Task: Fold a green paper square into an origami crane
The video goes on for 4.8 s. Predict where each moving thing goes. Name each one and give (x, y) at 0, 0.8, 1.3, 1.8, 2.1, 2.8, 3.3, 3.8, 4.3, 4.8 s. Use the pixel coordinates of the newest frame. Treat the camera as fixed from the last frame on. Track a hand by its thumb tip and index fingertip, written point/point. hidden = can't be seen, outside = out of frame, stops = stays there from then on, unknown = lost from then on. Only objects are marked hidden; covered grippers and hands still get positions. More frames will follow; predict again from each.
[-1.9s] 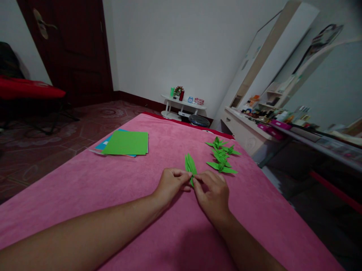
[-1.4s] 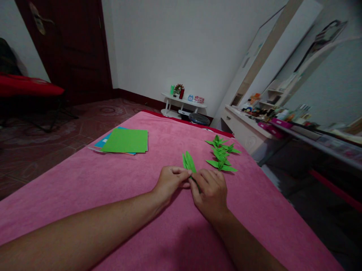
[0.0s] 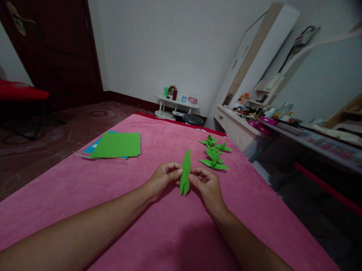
partly folded green paper crane: (186, 173) (188, 174) (188, 174) (187, 174) (187, 176) (186, 177) (186, 180) (186, 182) (183, 184) (187, 179)
left hand: (184, 171)/(185, 173) (189, 175)/(189, 174) (189, 176)/(189, 172) (190, 177)/(188, 174) (190, 177)/(190, 176) (184, 170)/(191, 175) (186, 174)/(190, 180) (185, 170)/(184, 179) (183, 169)/(184, 174) (186, 176)/(184, 173)
right hand: (189, 176)/(189, 173) (193, 175)/(192, 176) (190, 177)/(188, 175) (190, 175)/(187, 173) (190, 174)/(190, 177) (190, 175)/(189, 181) (189, 178)/(187, 182) (189, 177)/(188, 183) (185, 179)/(186, 186) (189, 176)/(190, 182)

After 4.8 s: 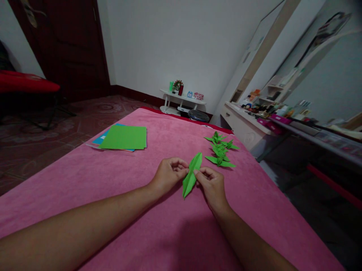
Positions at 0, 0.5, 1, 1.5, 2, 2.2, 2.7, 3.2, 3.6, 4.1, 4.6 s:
partly folded green paper crane: (192, 175) (192, 174) (189, 168) (187, 166) (186, 165) (185, 165) (188, 168) (188, 169) (189, 171) (189, 177) (189, 180)
left hand: (192, 172)/(190, 168) (193, 171)/(189, 172) (191, 168)/(191, 169) (191, 166)/(188, 168) (189, 164)/(187, 165) (189, 163)/(188, 166) (191, 169)/(190, 168) (191, 170)/(190, 169) (193, 172)/(193, 171) (195, 177)/(198, 177) (195, 181)/(197, 181)
right hand: (195, 171)/(195, 178) (195, 171)/(195, 173) (195, 170)/(200, 168) (194, 172)/(191, 171) (195, 170)/(191, 173) (196, 170)/(191, 176) (196, 172)/(193, 178) (195, 172)/(193, 179) (194, 175)/(195, 181) (197, 172)/(195, 173) (197, 173)/(197, 179)

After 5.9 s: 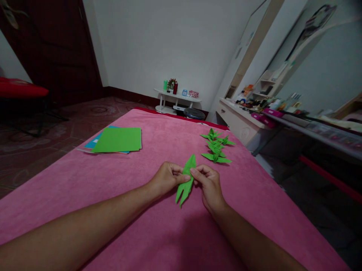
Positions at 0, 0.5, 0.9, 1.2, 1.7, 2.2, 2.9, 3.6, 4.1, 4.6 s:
partly folded green paper crane: (187, 179) (182, 171) (181, 170) (183, 171) (184, 172) (185, 175) (184, 162) (183, 169) (182, 172) (181, 174)
left hand: (194, 178)/(193, 180) (188, 166)/(186, 172) (186, 164)/(184, 171) (189, 166)/(185, 173) (189, 167)/(187, 173) (192, 175)/(189, 179) (184, 161)/(182, 154) (187, 165)/(187, 168) (185, 169)/(187, 170) (186, 171)/(187, 172)
right hand: (192, 170)/(194, 177) (184, 171)/(189, 178) (183, 172)/(186, 179) (187, 173)/(189, 181) (187, 173)/(190, 181) (190, 168)/(195, 173) (190, 168)/(191, 172) (191, 170)/(186, 177) (189, 174)/(185, 178) (188, 174)/(188, 181)

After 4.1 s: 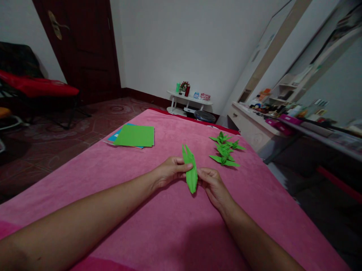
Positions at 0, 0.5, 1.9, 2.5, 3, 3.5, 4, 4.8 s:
partly folded green paper crane: (190, 169) (190, 171) (191, 176) (192, 179) (191, 178) (203, 174) (216, 162) (196, 170)
left hand: (194, 166)/(195, 168) (195, 168)/(195, 169) (200, 171)/(203, 177) (201, 177)/(201, 181) (200, 172)/(197, 179) (202, 181)/(198, 191) (202, 179)/(198, 185) (198, 170)/(192, 181)
right hand: (196, 171)/(193, 175) (195, 172)/(196, 178) (201, 168)/(200, 170) (202, 170)/(201, 175) (196, 170)/(197, 170) (205, 166)/(207, 168) (220, 158)/(224, 163) (201, 165)/(206, 154)

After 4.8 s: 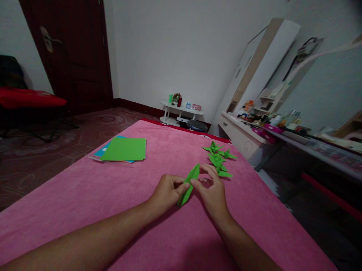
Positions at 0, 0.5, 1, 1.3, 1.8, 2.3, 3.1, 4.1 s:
left hand: (191, 185)/(185, 197) (197, 194)/(190, 201) (191, 183)/(190, 187) (191, 185)/(191, 189) (188, 182)/(190, 187) (191, 184)/(191, 188) (190, 181)/(190, 185) (191, 185)/(187, 175)
right hand: (194, 179)/(199, 167) (200, 177)/(201, 173) (195, 184)/(195, 184) (196, 186)/(190, 186) (194, 189)/(184, 187) (193, 190)/(183, 192) (188, 187)/(192, 193) (187, 186)/(192, 188)

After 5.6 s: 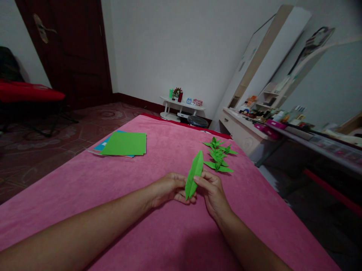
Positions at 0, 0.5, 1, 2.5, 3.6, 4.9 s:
partly folded green paper crane: (195, 175) (191, 177) (190, 181) (188, 185) (187, 191) (189, 183)
left hand: (193, 182)/(198, 190) (192, 176)/(193, 175) (191, 177)/(189, 175) (190, 179)/(191, 179) (189, 183)/(186, 178) (191, 177)/(190, 175)
right hand: (195, 177)/(198, 185) (192, 179)/(197, 188) (193, 177)/(192, 174) (191, 180)/(191, 179) (193, 182)/(186, 185) (193, 177)/(194, 179)

